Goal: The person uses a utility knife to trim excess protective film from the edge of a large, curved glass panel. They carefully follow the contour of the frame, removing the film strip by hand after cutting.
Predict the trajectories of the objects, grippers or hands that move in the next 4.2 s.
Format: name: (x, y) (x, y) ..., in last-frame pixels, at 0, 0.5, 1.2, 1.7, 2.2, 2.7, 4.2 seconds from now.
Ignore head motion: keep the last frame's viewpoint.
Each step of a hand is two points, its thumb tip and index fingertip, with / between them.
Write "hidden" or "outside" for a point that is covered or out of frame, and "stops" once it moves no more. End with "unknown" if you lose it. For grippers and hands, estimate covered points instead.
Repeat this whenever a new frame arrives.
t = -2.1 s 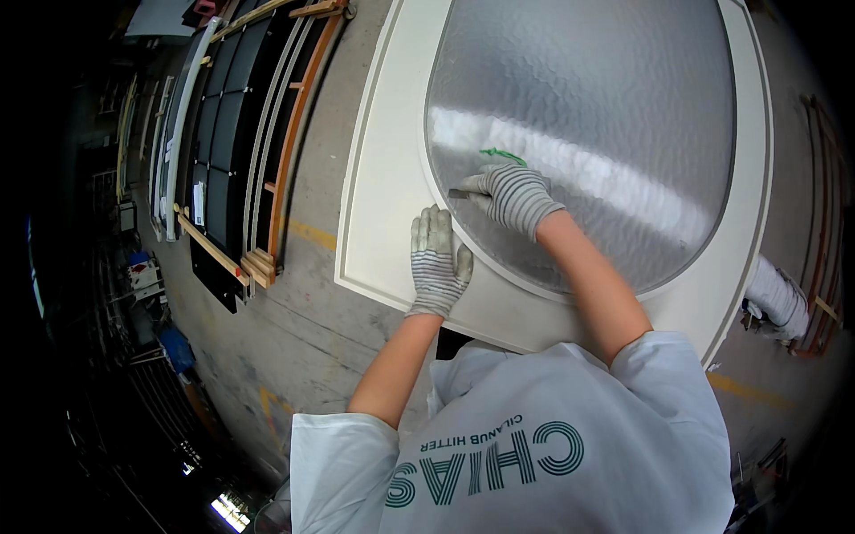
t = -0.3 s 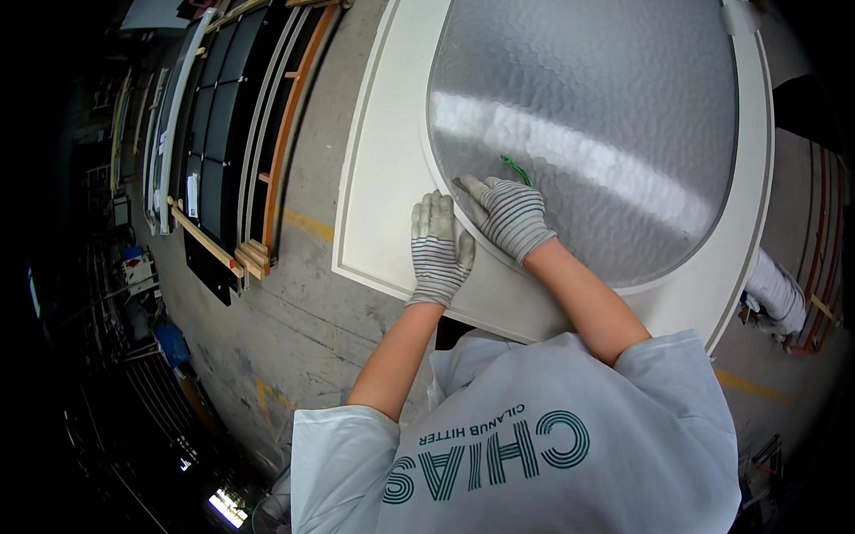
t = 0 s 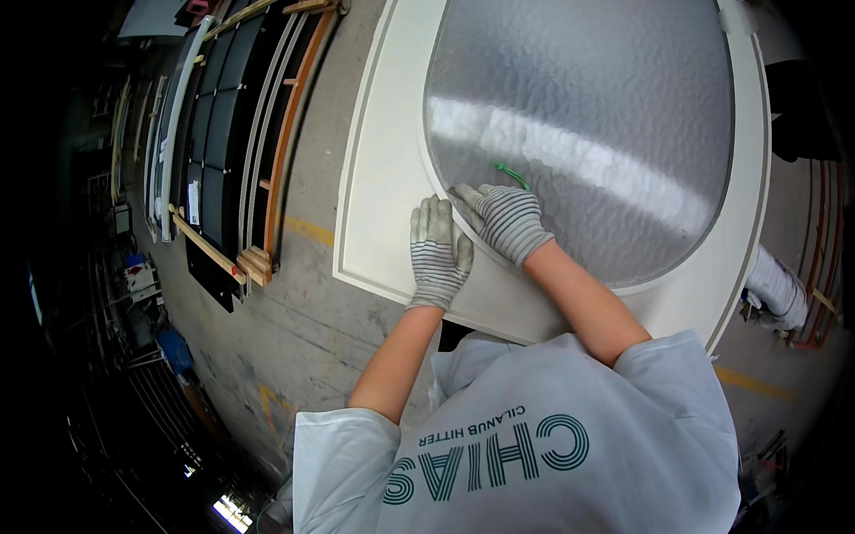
utility knife with green lanyard: (465, 202) (518, 205) (471, 191) (468, 200) (462, 207) (464, 201) (466, 201)
left hand: (465, 234)/(444, 199) (404, 171)/(403, 139) (428, 158)/(428, 122) stops
right hand: (472, 205)/(465, 190) (526, 214)/(516, 197) (475, 202)/(470, 178) (471, 207)/(467, 188) (468, 215)/(463, 195) (468, 208)/(465, 190) (469, 205)/(466, 189)

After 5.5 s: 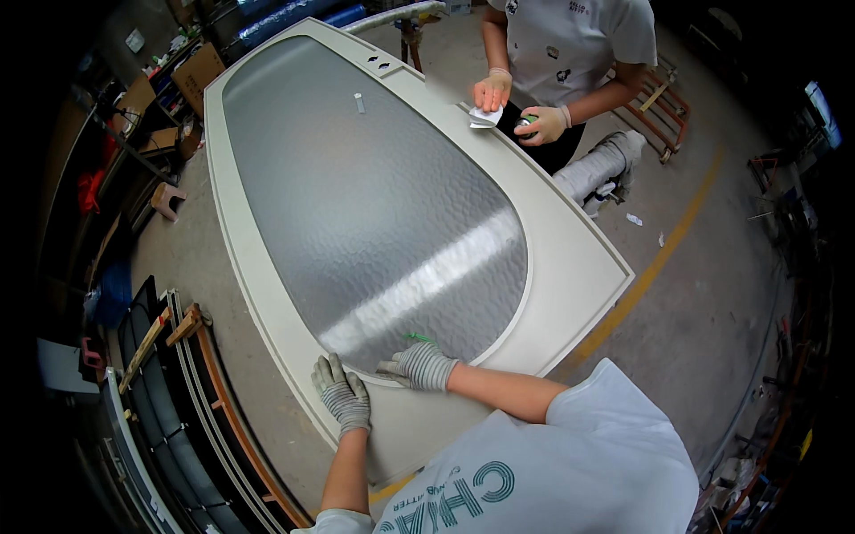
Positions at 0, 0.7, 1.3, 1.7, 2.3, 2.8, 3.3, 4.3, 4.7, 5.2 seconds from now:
utility knife with green lanyard: (389, 372) (391, 375) (409, 348) (399, 354) (396, 349) (391, 342) (396, 347) (395, 357) (397, 363) (405, 348)
left hand: (351, 377)/(333, 356) (346, 376)/(329, 356) (448, 390)/(412, 378) (408, 387)/(378, 379) (491, 311)/(497, 311) (414, 371)/(430, 368) (393, 417)/(392, 411) (431, 394)/(417, 388) (442, 396)/(413, 392) (405, 382)/(367, 379)
right hand: (394, 377)/(383, 367) (396, 377)/(384, 368) (411, 351)/(409, 343) (402, 355)/(401, 351) (416, 354)/(417, 347) (398, 349)/(397, 339) (403, 356)/(407, 348) (402, 359)/(405, 355) (403, 366)/(407, 359) (408, 350)/(413, 346)

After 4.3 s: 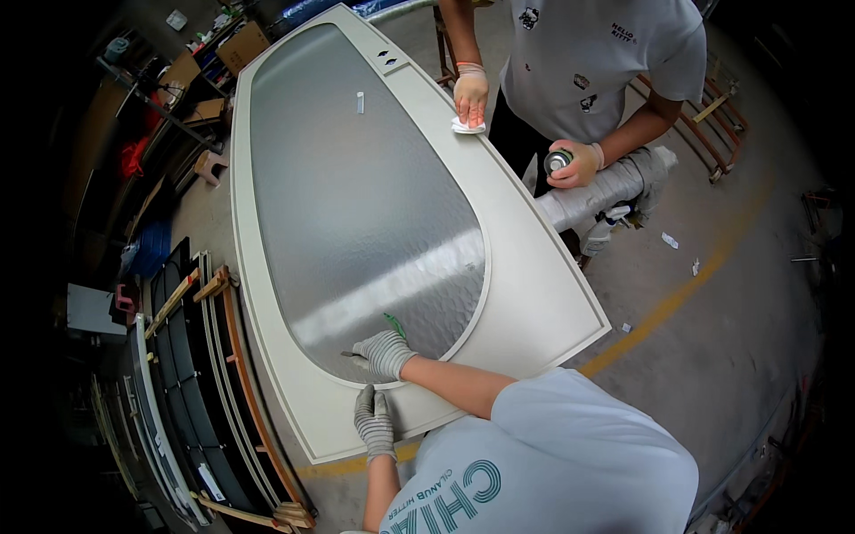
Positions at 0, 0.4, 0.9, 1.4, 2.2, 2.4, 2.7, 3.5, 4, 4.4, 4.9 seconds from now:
utility knife with green lanyard: (353, 355) (352, 361) (363, 349) (369, 342) (405, 249) (390, 268) (369, 344) (365, 373) (369, 365) (355, 365) (346, 361)
left hand: (380, 395)/(371, 386) (390, 399)/(368, 388) (364, 377)/(333, 367) (345, 365)/(317, 354) (342, 367)/(315, 354) (343, 367)/(316, 354) (339, 368)/(316, 355) (335, 370)/(316, 355) (339, 368)/(318, 354) (333, 373)/(314, 356) (329, 372)/(315, 358)
right hand: (357, 359)/(364, 355) (355, 365)/(364, 359) (363, 352)/(372, 348) (369, 346)/(379, 344) (400, 256)/(412, 255) (386, 278)/(396, 277) (368, 352)/(375, 349) (363, 376)/(362, 366) (371, 368)/(364, 368) (356, 364)/(349, 365) (349, 364)/(343, 361)

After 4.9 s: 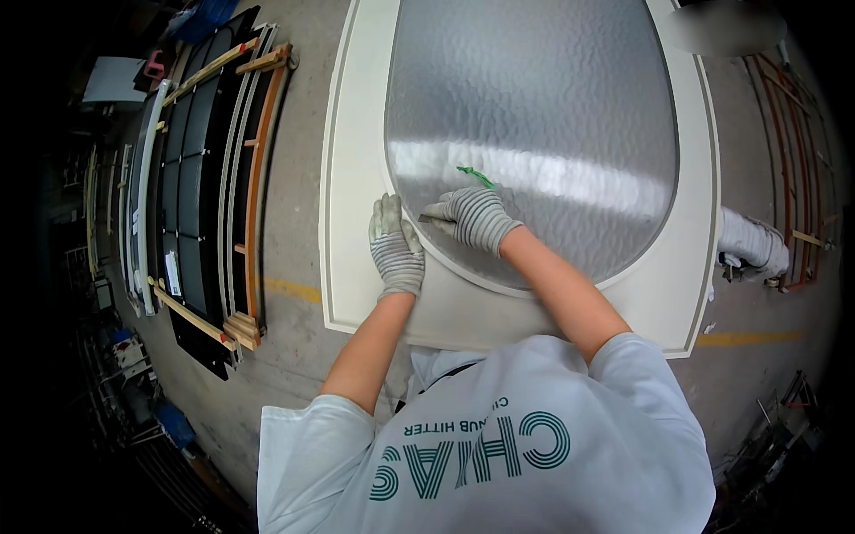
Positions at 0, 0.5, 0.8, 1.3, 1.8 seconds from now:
right hand: (440, 226)/(430, 218) (449, 240)/(438, 235) (449, 233)/(439, 227) stops

